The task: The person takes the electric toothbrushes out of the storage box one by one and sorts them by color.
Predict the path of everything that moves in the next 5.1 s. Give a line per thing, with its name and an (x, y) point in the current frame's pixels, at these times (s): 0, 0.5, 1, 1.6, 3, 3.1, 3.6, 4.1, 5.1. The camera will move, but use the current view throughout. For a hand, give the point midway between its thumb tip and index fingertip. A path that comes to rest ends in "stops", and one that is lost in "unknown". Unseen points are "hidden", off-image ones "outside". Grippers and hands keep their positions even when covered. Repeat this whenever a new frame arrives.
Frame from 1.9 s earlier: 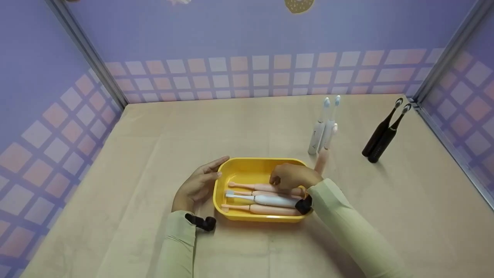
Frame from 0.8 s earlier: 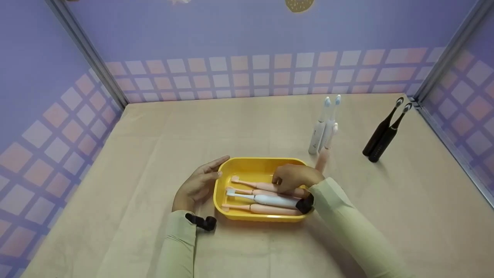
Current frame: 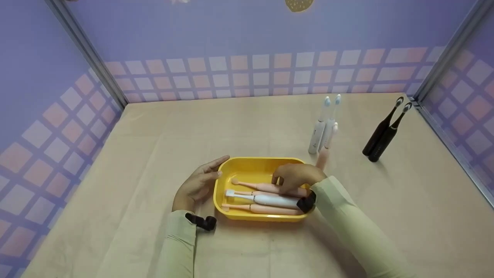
pink electric toothbrush: (268, 188) (268, 187) (268, 180) (267, 173) (273, 166) (275, 165) (281, 162) (286, 160) (300, 155)
right hand: (273, 187) (273, 186) (275, 181) (275, 175) (277, 169) (278, 169) (284, 166) (288, 166) (301, 161)

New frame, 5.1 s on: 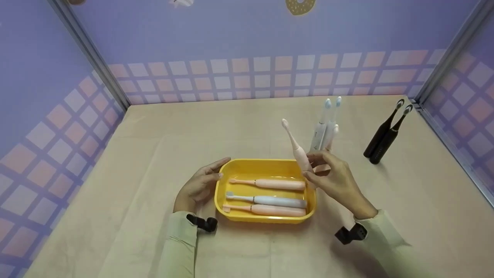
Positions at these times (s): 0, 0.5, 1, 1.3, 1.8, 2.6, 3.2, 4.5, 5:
pink electric toothbrush: (301, 157) (308, 156) (316, 155) (320, 154) (328, 154) (336, 154) (338, 156) stops
right hand: (302, 163) (307, 162) (314, 161) (319, 160) (324, 159) (332, 159) stops

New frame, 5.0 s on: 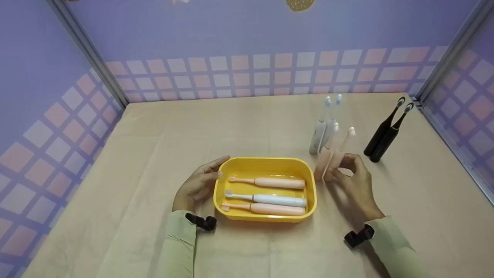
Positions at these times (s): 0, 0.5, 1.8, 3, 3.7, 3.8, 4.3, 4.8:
right hand: (331, 160) (331, 160) (332, 158) (337, 155) (314, 157) (311, 158) (290, 164) (278, 170)

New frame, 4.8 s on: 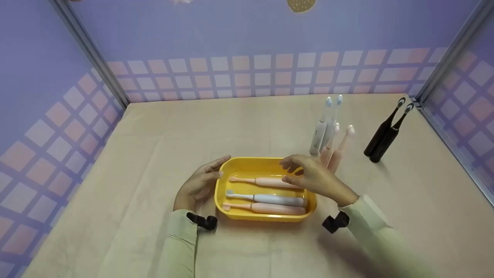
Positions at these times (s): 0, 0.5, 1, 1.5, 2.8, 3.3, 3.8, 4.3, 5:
right hand: (278, 170) (274, 179) (273, 185) (272, 189) (272, 196) stops

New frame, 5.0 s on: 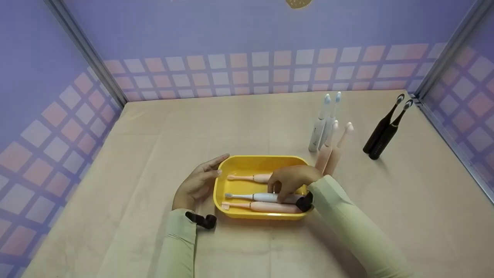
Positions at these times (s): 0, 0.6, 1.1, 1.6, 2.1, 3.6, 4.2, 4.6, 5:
white electric toothbrush: (266, 198) (266, 195) (266, 193) (267, 189) (270, 187) (280, 169) (291, 161) (301, 158) (315, 153)
right hand: (273, 197) (272, 194) (272, 191) (273, 189) (276, 189) (285, 172) (294, 166) (304, 163) (318, 159)

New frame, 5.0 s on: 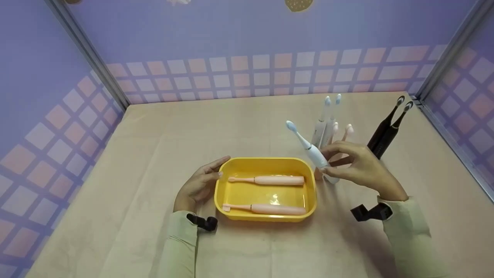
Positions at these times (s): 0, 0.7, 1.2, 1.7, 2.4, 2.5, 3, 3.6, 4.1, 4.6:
white electric toothbrush: (316, 155) (336, 153) (351, 143) (363, 129) (366, 121) (363, 122) (353, 126) (345, 129) stops
right hand: (318, 161) (338, 158) (352, 150) (359, 137) (360, 128) (358, 129) (347, 131) (341, 132) stops

